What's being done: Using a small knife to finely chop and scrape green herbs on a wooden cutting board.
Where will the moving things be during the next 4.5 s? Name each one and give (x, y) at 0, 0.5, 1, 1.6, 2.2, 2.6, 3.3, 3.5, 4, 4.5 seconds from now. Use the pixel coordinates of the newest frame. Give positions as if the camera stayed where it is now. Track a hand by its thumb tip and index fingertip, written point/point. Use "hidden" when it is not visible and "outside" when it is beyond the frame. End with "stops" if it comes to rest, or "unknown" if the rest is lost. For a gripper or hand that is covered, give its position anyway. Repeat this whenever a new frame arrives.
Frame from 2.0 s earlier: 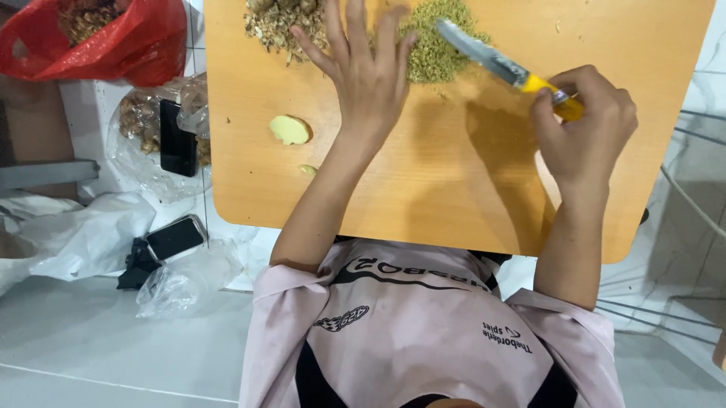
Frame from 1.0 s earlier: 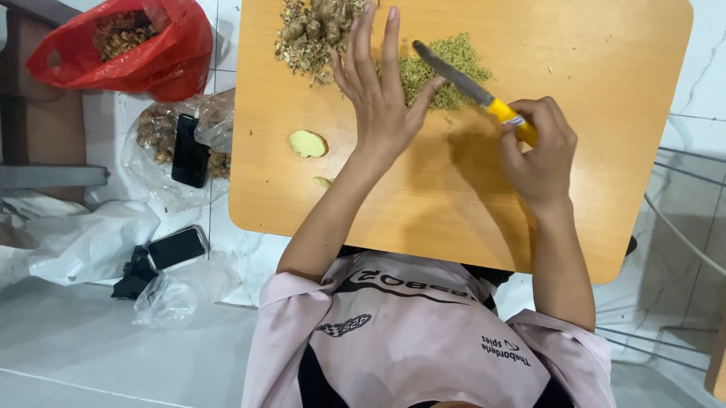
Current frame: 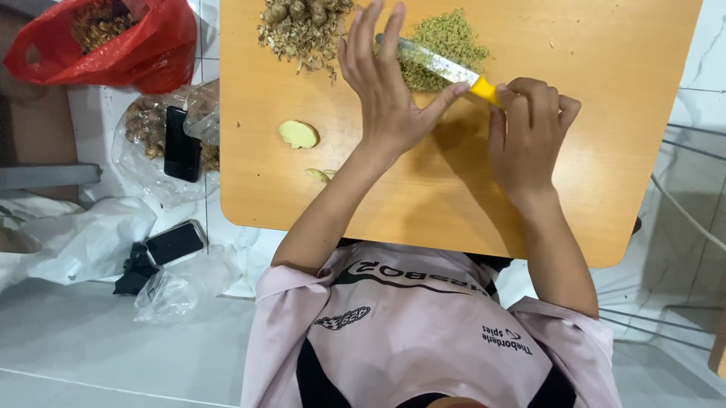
small knife with yellow handle: (467, 82) (459, 90) (463, 87) (531, 74) (485, 84) (484, 93) (538, 46) (539, 59) (500, 73) (504, 65)
pile of chopped green herbs: (441, 50) (441, 50) (441, 50) (441, 50) (441, 50) (441, 50) (441, 50) (462, 64) (458, 66) (458, 69)
left hand: (471, 77)/(400, 19) (471, 77)/(400, 16) (446, 52)/(411, 10) (426, 45)/(412, 4) (480, 100)/(501, 77) (489, 87)/(493, 73) (434, 72)/(452, 56) (445, 73)/(450, 41) (427, 64)/(444, 51) (417, 57)/(436, 38)
right hand: (493, 98)/(497, 91) (486, 94)/(487, 92) (489, 97)/(492, 91) (568, 79)/(566, 87) (523, 81)/(521, 92) (505, 84)/(502, 101) (556, 73)/(560, 64) (557, 76)/(558, 71) (525, 87)/(524, 80) (527, 78)/(532, 72)

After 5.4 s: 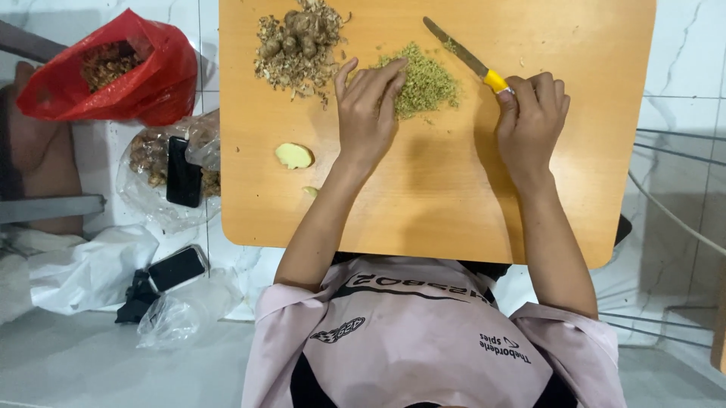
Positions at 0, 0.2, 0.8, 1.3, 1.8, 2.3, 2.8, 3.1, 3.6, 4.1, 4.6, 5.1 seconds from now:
small knife with yellow handle: (482, 71) (474, 73) (469, 74) (473, 82) (461, 82) (459, 84) (452, 75) (444, 94) (453, 74) (462, 75) (469, 75) (479, 65)
pile of chopped green herbs: (422, 83) (427, 73) (415, 64) (415, 64) (415, 64) (415, 64) (415, 64) (415, 64) (415, 64) (415, 64) (415, 64) (415, 72)
left hand: (398, 79)/(407, 65) (381, 81)/(406, 46) (415, 77)/(426, 54) (435, 101)/(431, 47) (440, 93)/(446, 79) (441, 105)/(445, 101) (442, 90)/(462, 72) (450, 102)/(454, 92) (440, 88)/(438, 92) (390, 73)/(401, 40) (413, 72)/(409, 79) (388, 65)/(399, 53)
right hand: (504, 87)/(503, 82) (497, 90)/(501, 83) (488, 87)/(491, 81) (495, 95)/(497, 90) (481, 97)/(484, 90) (478, 93)/(482, 92) (473, 92)/(476, 88) (469, 111)/(467, 108) (476, 107)/(478, 98) (479, 98)/(481, 94) (483, 97)/(488, 95) (496, 92)/(499, 90)

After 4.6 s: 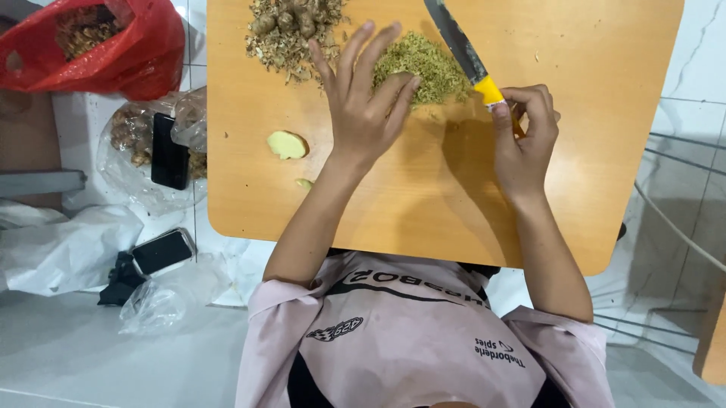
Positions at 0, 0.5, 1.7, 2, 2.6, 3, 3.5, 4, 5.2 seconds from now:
small knife with yellow handle: (478, 76) (488, 65) (490, 135) (478, 149) (454, 118) (444, 123) (439, 121) (453, 124) (441, 127)
pile of chopped green herbs: (419, 68) (427, 74) (417, 77) (404, 79) stops
left hand: (419, 69)/(415, 76) (393, 61)/(406, 49) (403, 69)/(409, 56) (391, 71)/(396, 49) (375, 112)/(377, 108) (360, 109)/(358, 112) (357, 107)/(358, 108) (346, 98)/(354, 90) (357, 116)/(359, 111)
right hand: (491, 100)/(496, 98) (504, 95)/(507, 92) (507, 164)/(513, 154) (504, 166)/(510, 155) (489, 124)/(484, 119) (475, 129)/(474, 125) (472, 127)/(468, 121) (476, 131)/(480, 127) (471, 132)/(469, 127)

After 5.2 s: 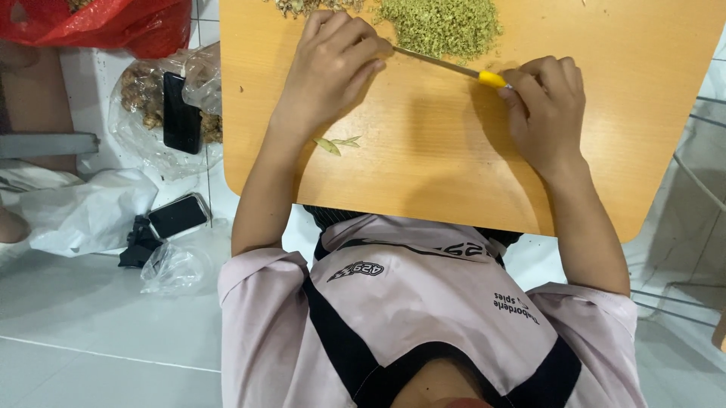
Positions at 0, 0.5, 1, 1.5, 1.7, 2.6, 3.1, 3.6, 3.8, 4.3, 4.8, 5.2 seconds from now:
small knife with yellow handle: (473, 74) (459, 80) (473, 62) (481, 55) (482, 56) (476, 54) (481, 50) (477, 56) (479, 53) (474, 61) (480, 55) (481, 50)
left hand: (384, 60)/(387, 53) (389, 65)/(386, 54) (395, 46)/(393, 51) (399, 44)/(399, 44) (396, 49)/(398, 49) (394, 45)/(395, 46) (396, 47)/(398, 50) (395, 49)/(395, 51) (394, 45)/(396, 48) (394, 42)/(394, 48) (399, 47)/(399, 51) (398, 47)/(397, 50)
right hand: (503, 82)/(502, 76) (490, 87)/(488, 79) (503, 67)/(502, 61) (519, 55)/(513, 50) (523, 47)/(518, 49) (509, 41)/(502, 48) (509, 33)/(512, 43) (498, 41)/(514, 47) (506, 44)/(513, 47) (501, 59)/(509, 61) (505, 41)/(516, 47) (502, 33)/(515, 39)

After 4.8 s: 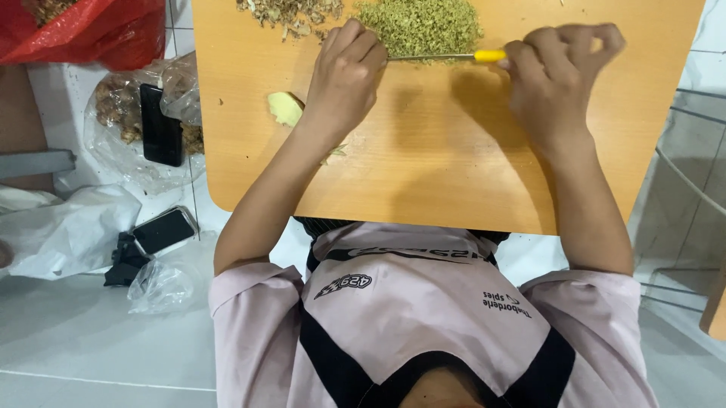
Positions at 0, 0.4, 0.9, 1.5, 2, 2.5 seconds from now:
right hand: (493, 42)/(505, 47) (489, 33)/(503, 39) (489, 37)/(502, 42) (487, 33)/(504, 41) (499, 28)/(505, 40) (496, 25)/(511, 35)

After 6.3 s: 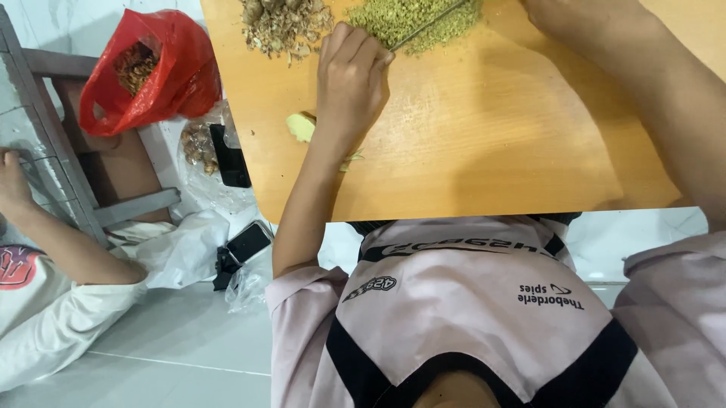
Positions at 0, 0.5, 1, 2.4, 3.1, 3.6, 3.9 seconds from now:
small knife with yellow handle: (451, 9) (463, 9) outside outside outside outside (474, 2)

